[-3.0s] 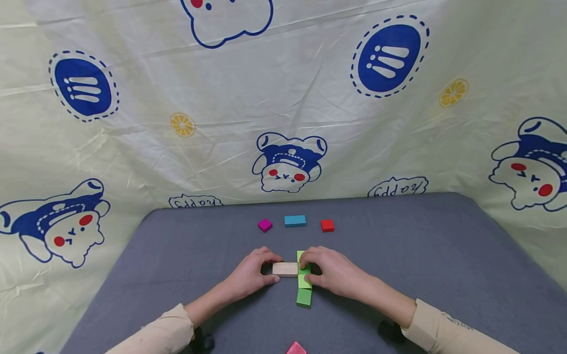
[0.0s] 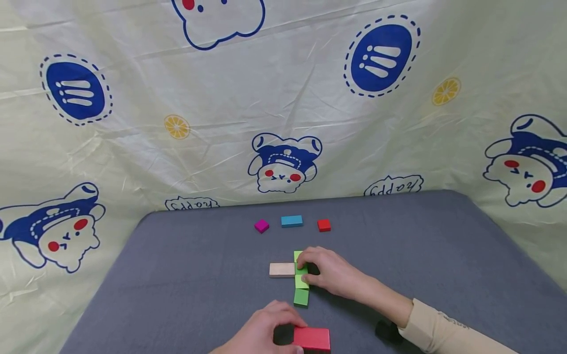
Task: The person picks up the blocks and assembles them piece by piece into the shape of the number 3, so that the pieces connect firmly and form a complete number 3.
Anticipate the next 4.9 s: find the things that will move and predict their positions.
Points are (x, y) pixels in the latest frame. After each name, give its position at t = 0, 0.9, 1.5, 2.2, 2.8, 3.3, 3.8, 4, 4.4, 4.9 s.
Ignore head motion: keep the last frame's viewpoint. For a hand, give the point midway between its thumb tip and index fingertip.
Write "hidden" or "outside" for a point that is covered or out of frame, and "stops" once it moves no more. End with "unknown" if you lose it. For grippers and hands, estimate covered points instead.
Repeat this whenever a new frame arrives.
long red rectangular block: (312, 339) (277, 318) (280, 314) stops
small red square block: (293, 351) (293, 351) (293, 351) (293, 351) (293, 351) (293, 351) (293, 351) (293, 352) (290, 351) (276, 330)
left hand: (313, 333) (284, 317) (287, 314) (288, 311) (287, 309) (302, 344) (307, 349) (307, 350) (305, 350) (294, 328)

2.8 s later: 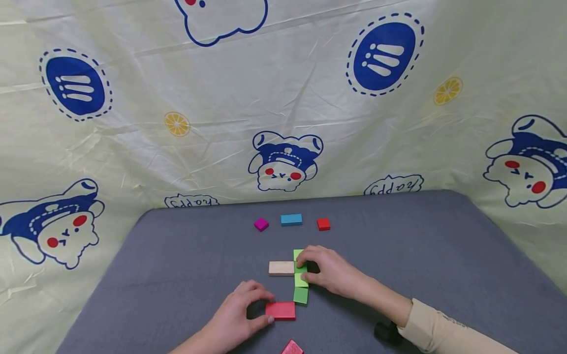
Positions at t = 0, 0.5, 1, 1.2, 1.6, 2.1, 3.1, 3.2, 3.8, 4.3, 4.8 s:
small red square block: (292, 349) (292, 349) (292, 349) (293, 350) (289, 349) (276, 328) (252, 299) (252, 299) (256, 301) stops
left hand: (287, 307) (302, 342) (307, 347) (307, 348) (305, 349) (294, 327) (267, 298) (268, 299) (271, 300) (272, 301) (274, 297)

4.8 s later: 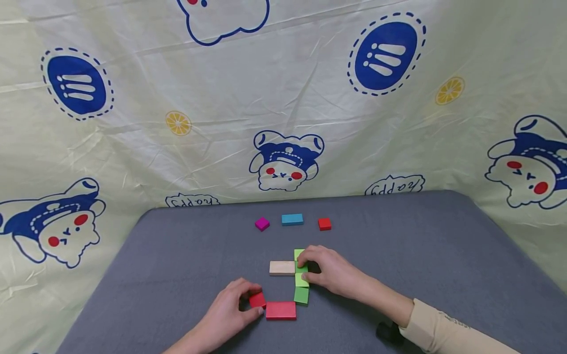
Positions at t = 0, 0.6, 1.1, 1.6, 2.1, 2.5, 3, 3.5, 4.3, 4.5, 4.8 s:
small red square block: (324, 224) (324, 224) (324, 224) (324, 224) (324, 224) (324, 224) (324, 224) (324, 224) (313, 231) (308, 236) (305, 238)
left hand: (274, 297) (270, 265) (281, 262) (285, 265) stops
right hand: (309, 271) (310, 272) (309, 272) (309, 272) (313, 259) (328, 240) (333, 224) (333, 224) (321, 231) (317, 235) (313, 238)

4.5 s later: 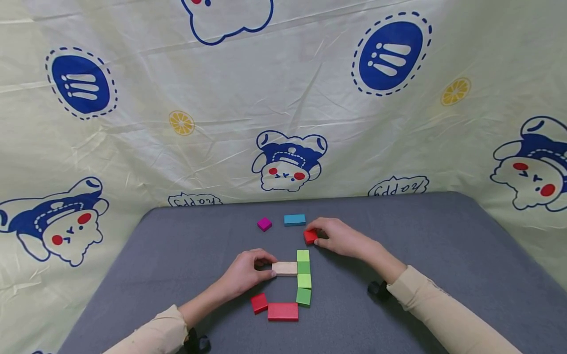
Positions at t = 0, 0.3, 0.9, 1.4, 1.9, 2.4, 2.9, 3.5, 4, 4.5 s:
right hand: (319, 236) (316, 239) (312, 243) (311, 243) (315, 241) (313, 250) (312, 268) stops

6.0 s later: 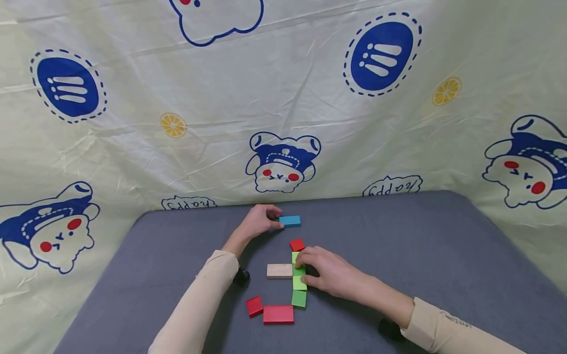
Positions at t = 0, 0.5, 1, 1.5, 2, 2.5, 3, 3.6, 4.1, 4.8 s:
blue rectangular block: (290, 221) (289, 221) (285, 217) (281, 218) (283, 229) (283, 236) stops
left hand: (293, 219) (293, 221) (289, 217) (285, 219) (287, 229) (286, 236) (286, 237) (286, 236) (274, 222) (269, 226)

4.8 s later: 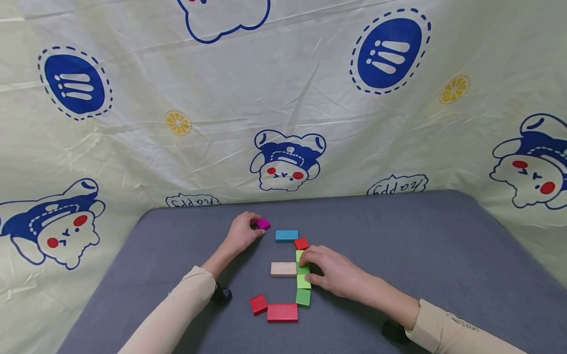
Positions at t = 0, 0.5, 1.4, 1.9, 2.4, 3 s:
small magenta block: (263, 224) (264, 225) (265, 237) stops
left hand: (273, 224) (274, 226) (275, 236) stops

